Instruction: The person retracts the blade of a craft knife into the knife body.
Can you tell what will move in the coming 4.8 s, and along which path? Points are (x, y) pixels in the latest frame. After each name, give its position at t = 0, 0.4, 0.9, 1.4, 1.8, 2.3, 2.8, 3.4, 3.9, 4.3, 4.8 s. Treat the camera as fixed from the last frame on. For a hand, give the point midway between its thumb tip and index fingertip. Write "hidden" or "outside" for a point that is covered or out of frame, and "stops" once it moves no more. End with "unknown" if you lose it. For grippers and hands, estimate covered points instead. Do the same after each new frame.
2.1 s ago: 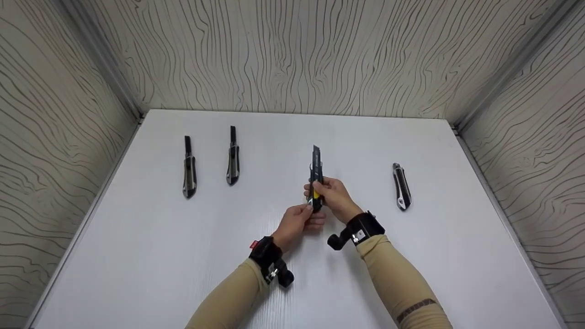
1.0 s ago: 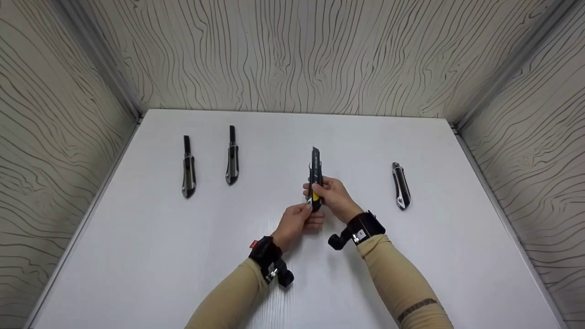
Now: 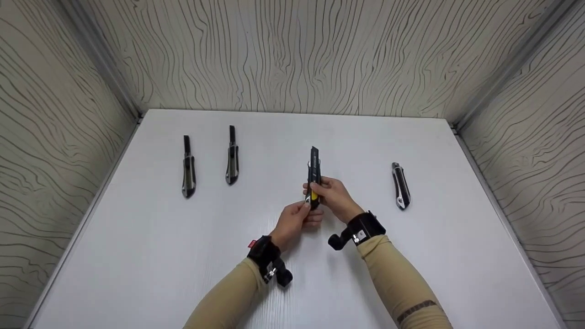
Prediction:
black craft knife with yellow slider: (314, 179) (313, 179) (314, 180) (313, 180) (313, 181) (313, 181) (314, 182) (326, 184) (359, 184) (373, 187) (375, 186)
left hand: (321, 213) (321, 213) (321, 215) (320, 215) (321, 215) (322, 215) (322, 217) (333, 220) (352, 225) (351, 226) (342, 224)
right hand: (317, 190) (316, 191) (316, 192) (316, 193) (315, 195) (316, 195) (317, 197) (331, 197) (364, 197) (380, 196) (382, 197)

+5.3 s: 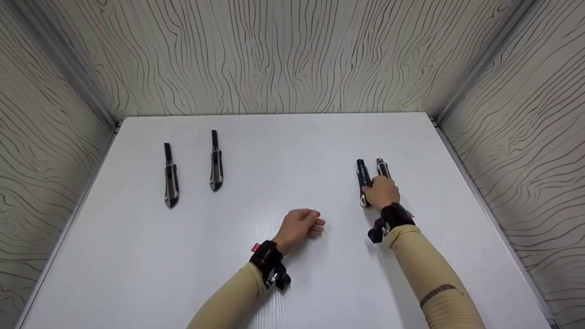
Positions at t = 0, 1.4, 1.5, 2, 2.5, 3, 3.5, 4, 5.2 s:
silver craft knife with black grip: (217, 168) (217, 168) (217, 168) (217, 165) (217, 165) (213, 159) (232, 158) (269, 165) (306, 187)
left hand: (326, 223) (230, 188) (222, 187) (228, 189) (228, 189) (226, 183) (242, 184) (274, 192) (311, 212)
right hand: (374, 197) (293, 196) (289, 198) (286, 198) (288, 198) (295, 198) (298, 197) (310, 192) (317, 183)

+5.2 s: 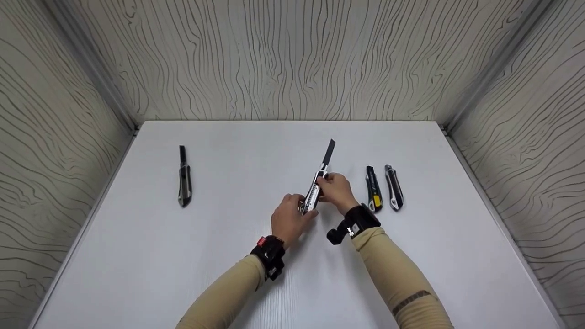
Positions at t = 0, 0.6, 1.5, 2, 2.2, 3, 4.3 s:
right hand: (325, 187) (324, 187) (313, 184) stops

